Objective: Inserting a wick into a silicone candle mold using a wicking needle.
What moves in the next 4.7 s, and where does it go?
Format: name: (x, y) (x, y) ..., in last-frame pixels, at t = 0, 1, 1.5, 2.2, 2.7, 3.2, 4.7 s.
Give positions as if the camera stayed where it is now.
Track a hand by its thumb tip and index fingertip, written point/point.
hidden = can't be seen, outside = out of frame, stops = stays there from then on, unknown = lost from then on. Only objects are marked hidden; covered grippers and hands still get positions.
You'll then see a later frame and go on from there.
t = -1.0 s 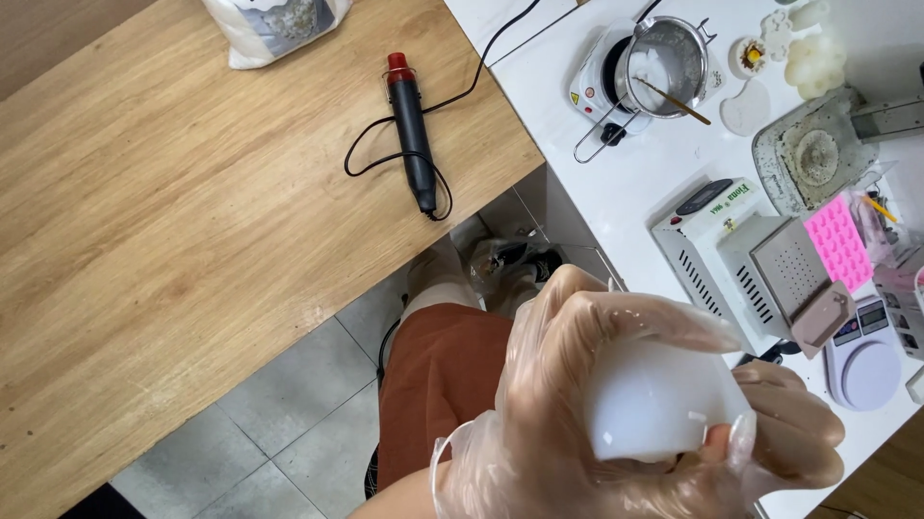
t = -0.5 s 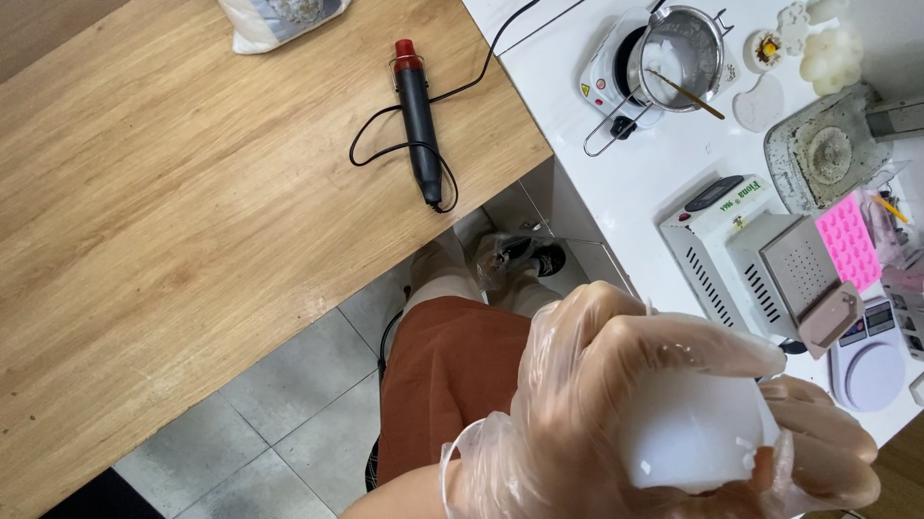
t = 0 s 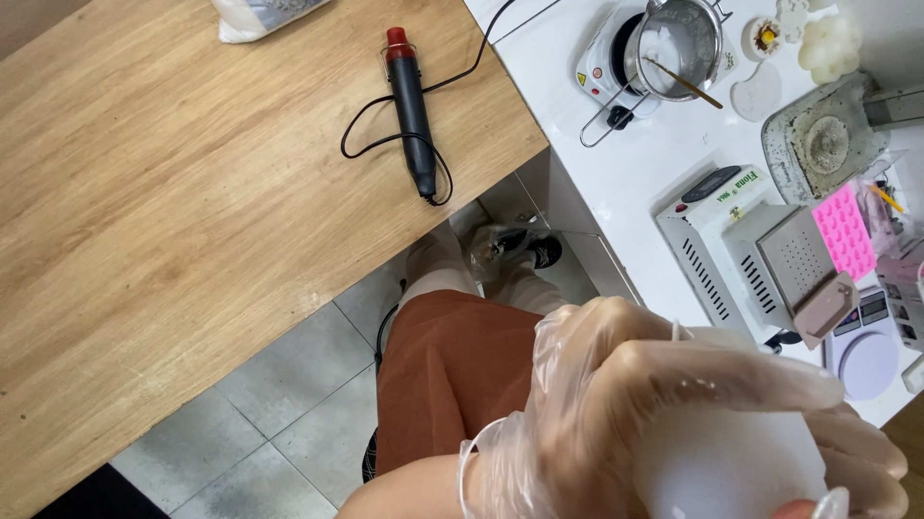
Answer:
translucent white silicone candle mold: (729, 454) (693, 418) (688, 415) (710, 429) (725, 446) (704, 426) (704, 401)
left hand: (786, 495)/(734, 388) (727, 433)/(681, 354) (715, 412)/(672, 342) (761, 459)/(686, 346) (717, 434)/(704, 346) (709, 436)/(680, 352) (714, 420)/(700, 321)
right hand: (870, 506)/(861, 462) (745, 445)/(773, 436) (733, 427)/(744, 454) (760, 504)/(762, 503) (775, 451)/(732, 440) (720, 455)/(732, 454) (674, 399)/(650, 413)

